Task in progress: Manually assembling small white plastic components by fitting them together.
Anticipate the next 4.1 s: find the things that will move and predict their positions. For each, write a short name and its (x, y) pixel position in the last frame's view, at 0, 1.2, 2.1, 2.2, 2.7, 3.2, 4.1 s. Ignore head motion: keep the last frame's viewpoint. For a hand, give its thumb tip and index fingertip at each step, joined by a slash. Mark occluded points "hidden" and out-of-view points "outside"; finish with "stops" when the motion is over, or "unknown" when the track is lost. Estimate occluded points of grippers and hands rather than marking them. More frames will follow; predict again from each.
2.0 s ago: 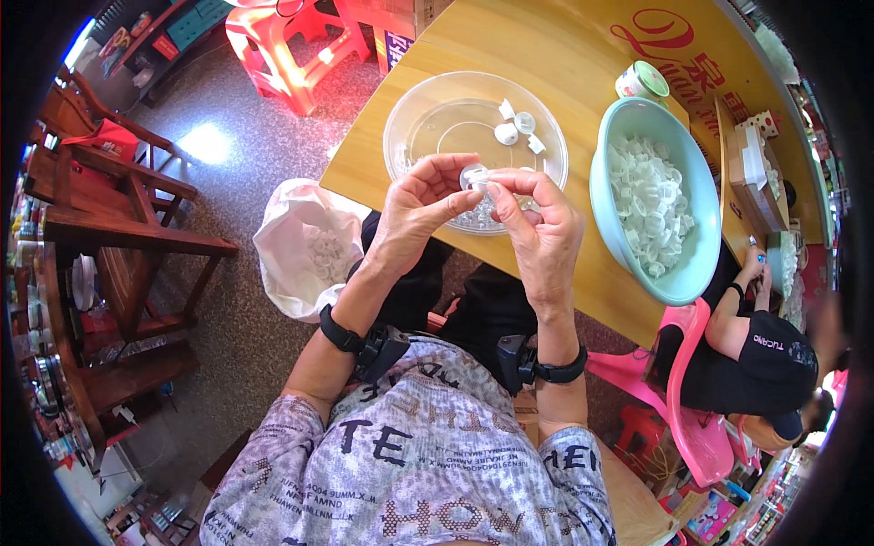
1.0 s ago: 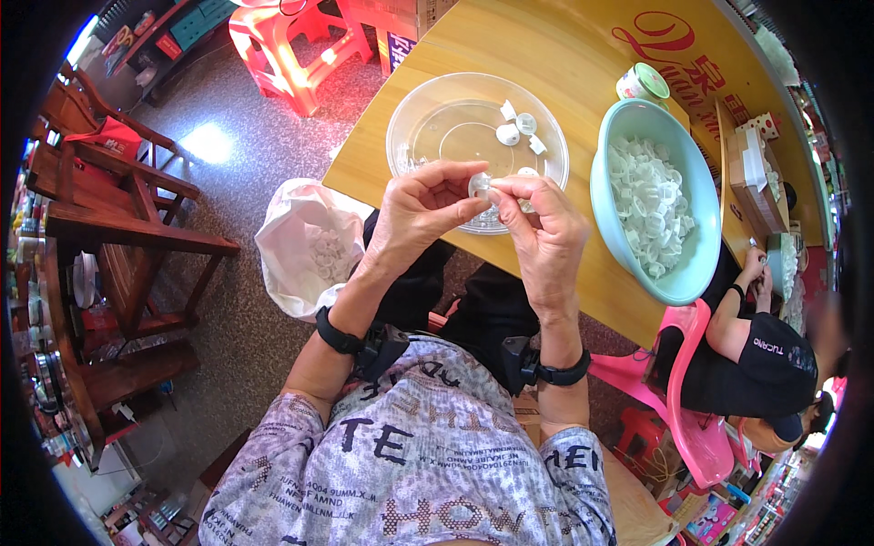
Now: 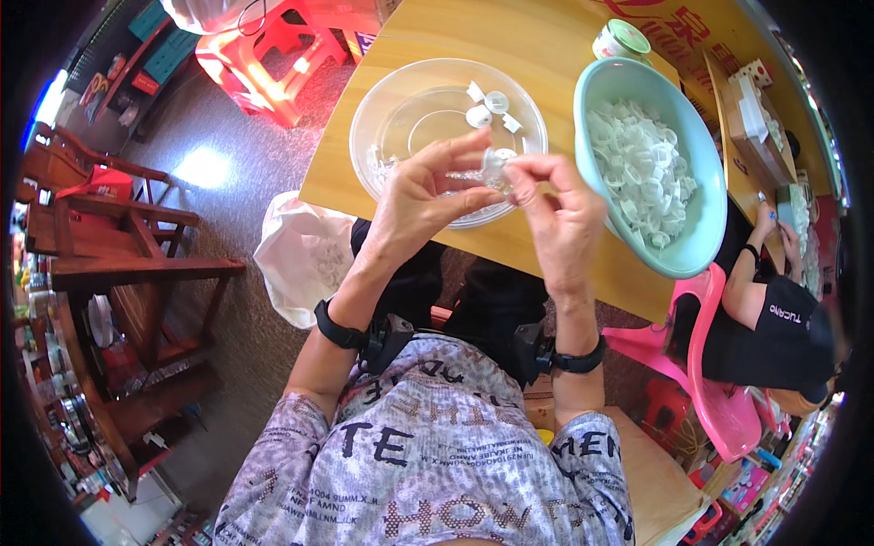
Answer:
white plastic cap: (498, 168) (404, 168) (430, 170) (434, 172) (445, 179) (447, 182) (450, 175)
left hand: (493, 189)/(493, 139) (390, 167)/(395, 144) (423, 172)/(428, 150) (431, 175)/(435, 153) (444, 176)/(449, 162) (434, 170)/(443, 167) (457, 194)/(446, 154)
right hand: (514, 175)/(512, 167) (479, 169)/(477, 163) (474, 157)/(467, 138) (473, 162)/(464, 142) (475, 159)/(474, 156) (458, 178)/(456, 174) (472, 179)/(474, 173)

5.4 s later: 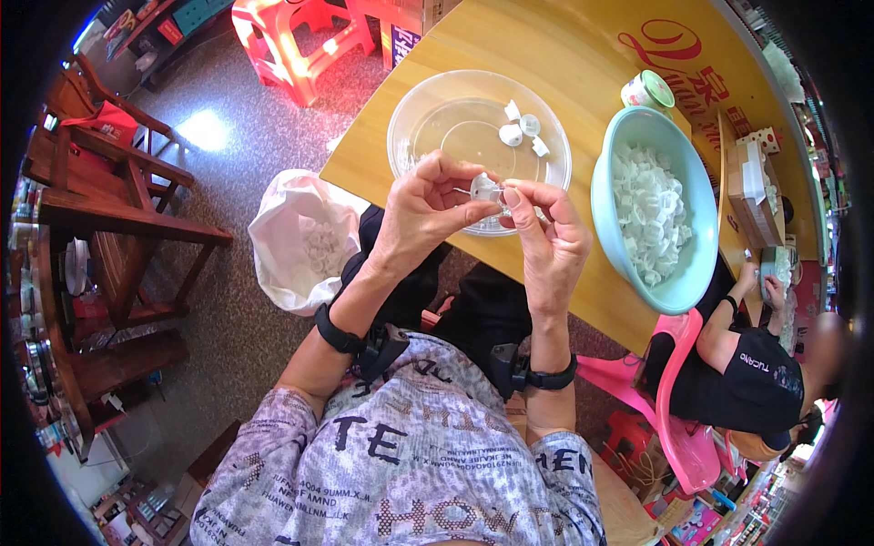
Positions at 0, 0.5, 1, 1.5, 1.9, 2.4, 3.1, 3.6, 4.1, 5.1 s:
white plastic cap: (485, 190) (483, 189) (482, 193) (494, 200) (603, 166) hidden hidden hidden hidden hidden
white plastic cap: (539, 146) (539, 146) (539, 146) (539, 146) (539, 146) (524, 145) (469, 141) (470, 144) (460, 167) (475, 194)
left hand: (487, 206)/(478, 174) (489, 206)/(473, 178) (482, 210)/(475, 180) (480, 219)/(488, 190) (530, 162)/(540, 122) (516, 153)/(526, 141) (466, 151)/(469, 133) (465, 152)/(461, 143) (435, 160)/(445, 162) (463, 191)/(475, 186)
right hand: (511, 197)/(511, 190) (507, 196)/(508, 190) (499, 200)/(503, 191) (513, 203)/(511, 197) (619, 178)/(621, 173) (545, 192)/(552, 181) (505, 193)/(501, 188) (493, 182)/(496, 180) (503, 171)/(502, 168) (498, 186)/(497, 179)

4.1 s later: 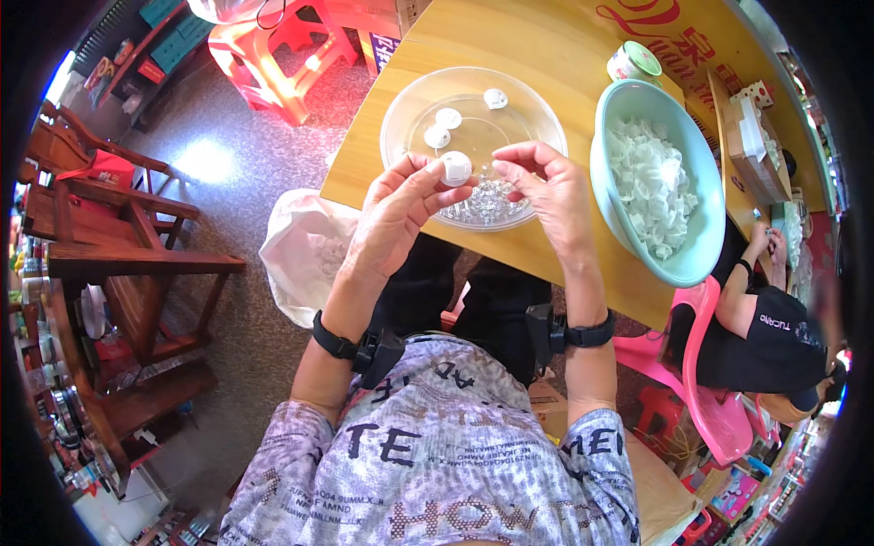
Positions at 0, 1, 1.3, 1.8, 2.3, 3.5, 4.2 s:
white plastic cap: (455, 168) (473, 192) (470, 166) (475, 176) (473, 177) (480, 191) (612, 154)
left hand: (429, 164)/(440, 164) (462, 191)/(472, 185) (457, 173)/(465, 142) (463, 185)/(460, 156) (472, 193)/(460, 161) (471, 212)/(468, 175) (460, 141)/(455, 114)
right hand: (499, 165)/(498, 161) (495, 182)/(493, 174) (495, 190)/(498, 180) (500, 190)/(502, 180) unknown

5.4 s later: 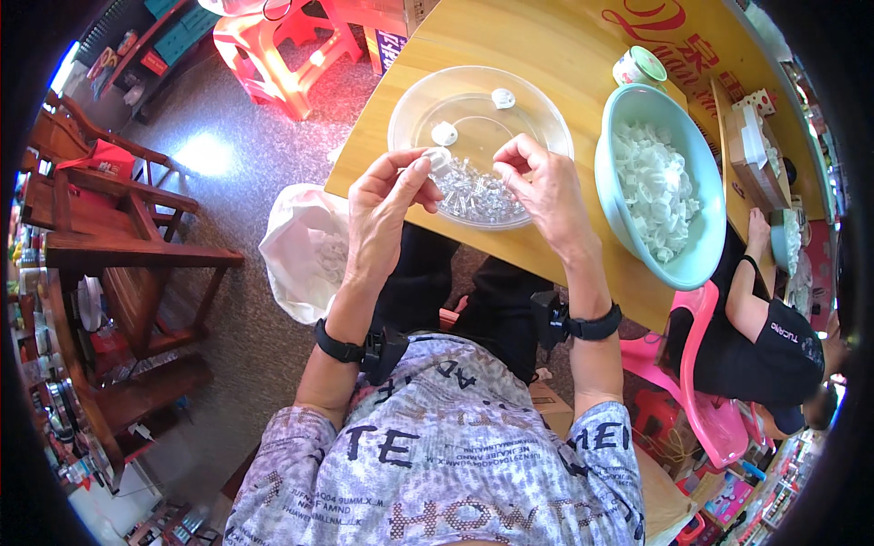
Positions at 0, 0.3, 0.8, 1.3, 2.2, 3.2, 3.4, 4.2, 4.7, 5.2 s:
white plastic cap: (437, 161) (472, 184) (478, 184) (487, 181) (488, 176) (484, 183) (484, 189) (486, 196) (490, 200) (606, 151)
left hand: (423, 162)/(433, 153) (453, 181)/(465, 173) (467, 187)/(473, 185) (466, 186)/(474, 178) (470, 186)/(479, 157) (477, 198)/(480, 162) (476, 206)/(480, 166) (476, 208)/(480, 173) (478, 217)/(483, 180) (472, 145)/(470, 111)
right hand: (501, 172)/(497, 166) (506, 186)/(500, 164) (500, 206)/(506, 181) (504, 197)/(508, 186) (502, 196)/(510, 185) (507, 198)/(510, 188) (509, 201)/(512, 193) (507, 205)/(511, 199) (509, 206)/(509, 197) (624, 158)/(624, 154)

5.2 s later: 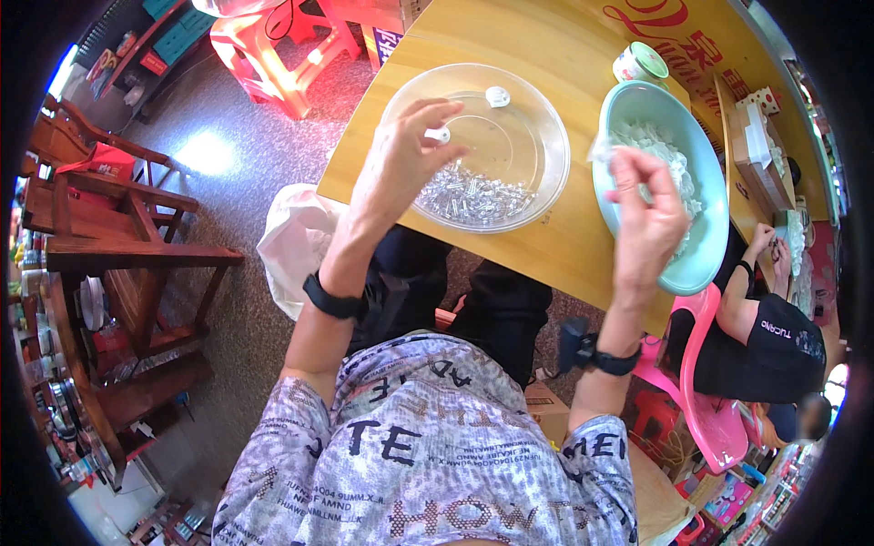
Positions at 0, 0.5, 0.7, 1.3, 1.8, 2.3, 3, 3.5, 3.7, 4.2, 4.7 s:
white plastic cap: (437, 134) (436, 133) (437, 126) (429, 189) (468, 210) (482, 214) (466, 196) (458, 192) (455, 190) (453, 192) (459, 197)
left hand: (463, 144)/(461, 109) (435, 141)/(432, 119) (438, 143)/(436, 124) (433, 199)/(430, 163) (476, 217)/(482, 190) (475, 208)/(480, 200) (473, 209)/(467, 167) (457, 199)/(459, 156) (454, 198)/(459, 160) (451, 199)/(459, 160) (455, 206)/(462, 165)
right hand: (621, 157)/(621, 153) (535, 162)/(530, 145) (472, 161)/(468, 156) (479, 167)/(482, 164) (496, 205)/(490, 203) (495, 212)/(497, 205) (496, 201)/(500, 193) (483, 210)/(490, 201) (481, 209)/(487, 202) (480, 210)/(487, 203) (487, 210)/(494, 203)

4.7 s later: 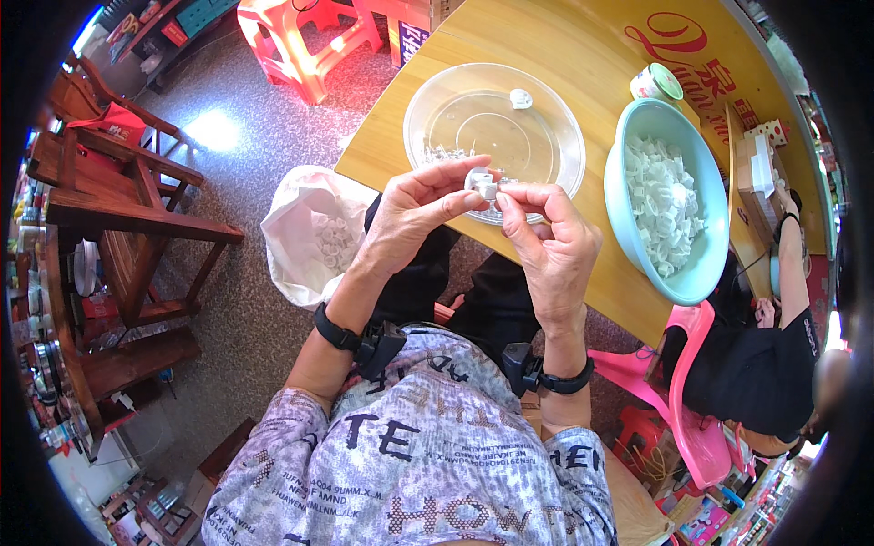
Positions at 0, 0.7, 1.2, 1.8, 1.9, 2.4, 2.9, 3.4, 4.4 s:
white plastic cap: (482, 186) (482, 195) (485, 193) (490, 198) (488, 196) (517, 192) (687, 198) hidden hidden
white plastic cap: (520, 100) (520, 100) (520, 100) (520, 100) (520, 100) (520, 100) (520, 100) (496, 106) (448, 153)
left hand: (474, 196)/(483, 159) (471, 202)/(483, 173) (474, 202)/(485, 170) (478, 209)/(488, 175) (475, 209)/(485, 174) (506, 208)/(512, 171) (510, 120)/(519, 101) (492, 115)/(488, 105) (431, 162)/(444, 152)
right hand: (505, 203)/(513, 197) (507, 206)/(514, 198) (511, 202)/(512, 196) (508, 211)/(509, 204) (511, 208)/(509, 201) (531, 202)/(533, 198) (708, 206)/(714, 199) (499, 162)/(494, 155) (526, 140)/(521, 143)

